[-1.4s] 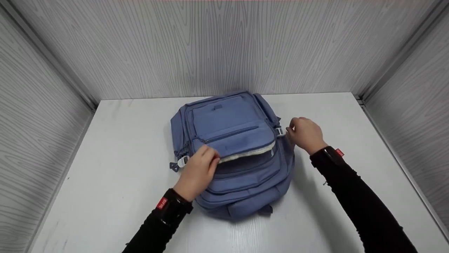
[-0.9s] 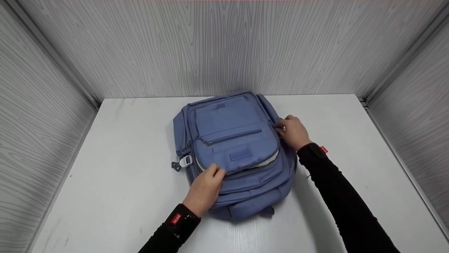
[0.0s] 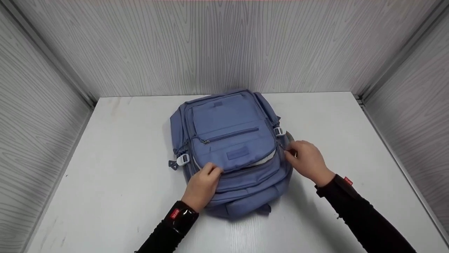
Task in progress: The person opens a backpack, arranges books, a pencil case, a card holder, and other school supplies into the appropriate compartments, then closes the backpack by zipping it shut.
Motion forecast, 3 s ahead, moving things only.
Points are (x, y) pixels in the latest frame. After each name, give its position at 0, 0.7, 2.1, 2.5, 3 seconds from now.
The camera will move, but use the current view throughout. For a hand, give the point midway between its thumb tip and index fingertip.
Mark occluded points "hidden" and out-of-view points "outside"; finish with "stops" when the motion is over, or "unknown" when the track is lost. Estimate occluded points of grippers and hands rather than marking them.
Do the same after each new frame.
left hand: (218, 169) (220, 169) (220, 182) (190, 175) (176, 150)
right hand: (283, 150) (242, 179) (247, 164) stops

